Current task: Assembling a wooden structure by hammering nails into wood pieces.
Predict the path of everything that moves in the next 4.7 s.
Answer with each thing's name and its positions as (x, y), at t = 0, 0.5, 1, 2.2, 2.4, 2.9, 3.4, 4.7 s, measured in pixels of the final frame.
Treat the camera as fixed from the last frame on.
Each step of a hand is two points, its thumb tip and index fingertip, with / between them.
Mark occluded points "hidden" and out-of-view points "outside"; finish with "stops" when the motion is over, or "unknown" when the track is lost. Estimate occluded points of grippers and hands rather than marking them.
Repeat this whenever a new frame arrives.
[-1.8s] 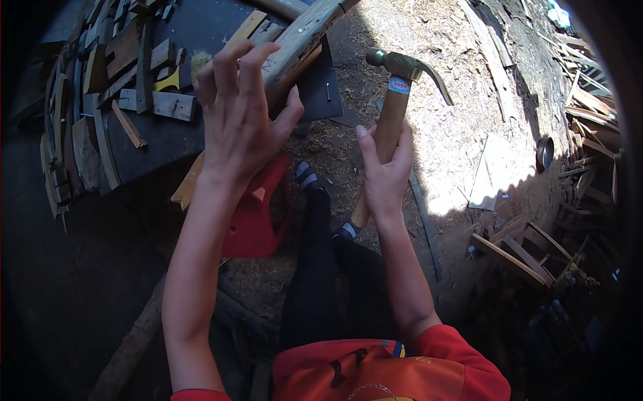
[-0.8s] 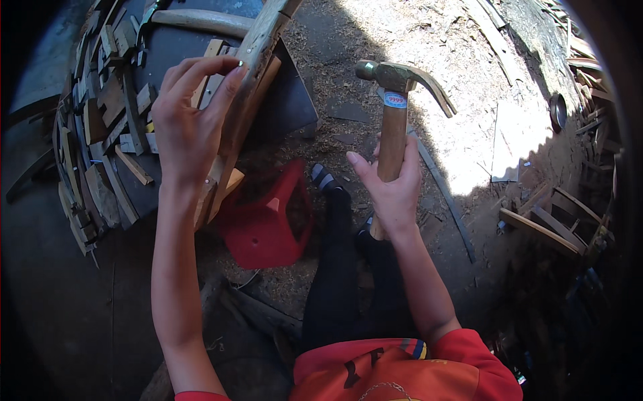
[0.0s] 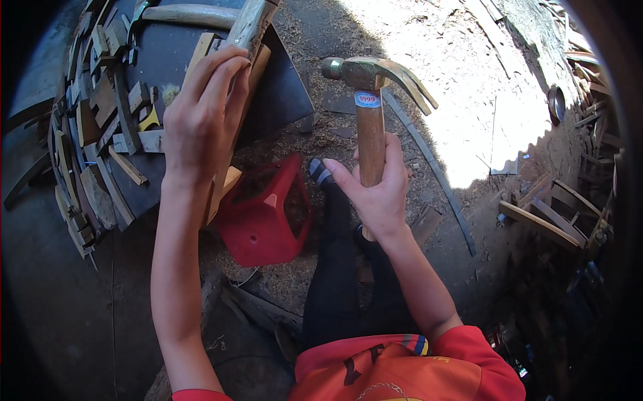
claw hammer with wooden handle: (370, 125) (338, 118) (328, 117) (310, 112) (329, 109) (326, 113) (328, 109) (363, 105)
nailed wooden slat assembly: (236, 105) (231, 108) (230, 110) (220, 107) (224, 108) (218, 99) (227, 87) (227, 105)
small metal nail: (249, 63) (249, 60) (252, 60) (243, 61) (246, 61) (240, 59) (252, 62) (259, 54)
left hand: (246, 71)/(246, 60) (249, 70)/(247, 60) (252, 71)/(248, 62) (245, 71)/(240, 63) (247, 66)/(241, 60) (244, 68)/(233, 56) (259, 74)/(223, 53) (279, 90)/(229, 58)
right hand: (330, 166)/(367, 141) (328, 152)/(342, 136) (308, 153)/(323, 131) (296, 149)/(313, 130) (313, 147)/(327, 134) (311, 148)/(324, 135) (312, 140)/(324, 132) (347, 145)/(361, 132)

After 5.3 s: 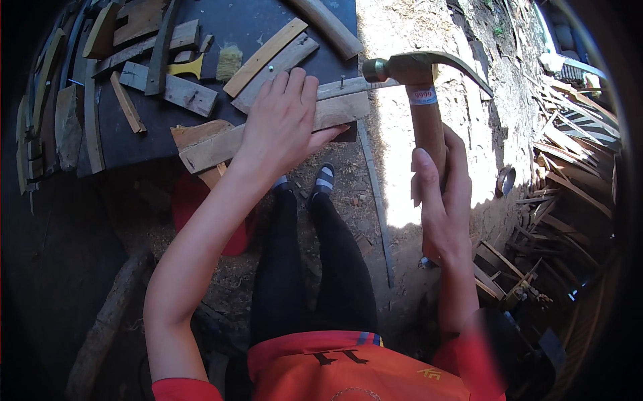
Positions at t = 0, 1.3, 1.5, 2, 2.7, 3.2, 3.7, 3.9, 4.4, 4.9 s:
claw hammer with wooden handle: (427, 125) (427, 41) (473, 2) outside (407, 99) (507, 35) (409, 108) (471, 59) (444, 109) (422, 141)
nailed wooden slat assembly: (291, 120) (298, 115) (302, 115) (302, 122) (299, 132) (303, 131) (298, 131) (302, 123) (301, 119) (309, 117)
small metal nail: (343, 81) (334, 86) (337, 85) (340, 92) (343, 102) (345, 108) (339, 102) (337, 99) hidden hidden
left hand: (340, 126)/(313, 86) (333, 128)/(310, 88) (334, 127)/(312, 88) (333, 133)/(316, 96) (328, 151)/(316, 106) (327, 151)/(318, 106) (328, 149)/(318, 103) (325, 143)/(316, 95) (318, 139)/(311, 90) (327, 118)/(314, 97)
right hand: (423, 151)/(430, 129) (450, 71)/(436, 37) (472, 21)/outside outside (428, 117)/(418, 92) (512, 50)/(498, 33) (426, 128)/(418, 100) (473, 85)/(466, 62) (447, 131)/(444, 111) (418, 170)/(430, 136)

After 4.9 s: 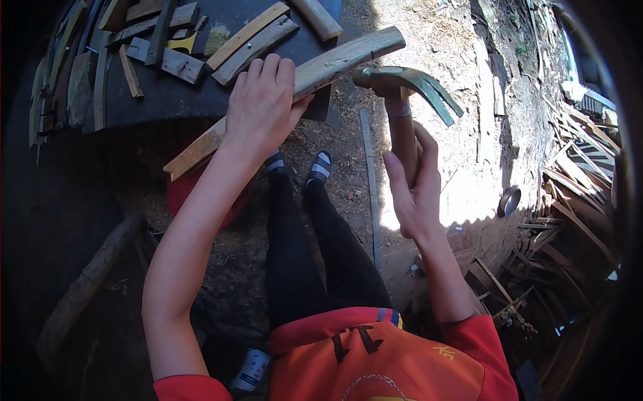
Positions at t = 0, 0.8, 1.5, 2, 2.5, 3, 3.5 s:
claw hammer with wooden handle: (400, 125) (366, 129) (361, 143) (366, 153) (421, 181) (354, 137) (348, 136)
right hand: (390, 154)/(411, 122) (364, 152)/(376, 111) (356, 168)/(359, 146) (352, 173)/(359, 152) (367, 179)/(386, 156) (348, 166)/(359, 143) (344, 159)/(353, 139)

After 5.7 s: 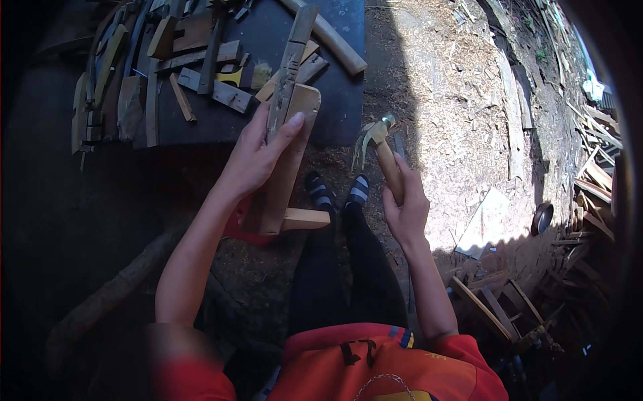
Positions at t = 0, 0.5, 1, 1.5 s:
claw hammer with wooden handle: (388, 163) (320, 118) (313, 141) (313, 141)
nailed wooden slat assembly: (288, 135) (231, 224) (242, 257) (235, 190)
left hand: (300, 117)/(292, 103) (252, 247)/(243, 213) (263, 269)/(242, 248) (240, 287)/(223, 260)
right hand: (392, 185)/(401, 154) (339, 142)/(336, 110) (288, 257)/(284, 229) (289, 248)/(296, 242)

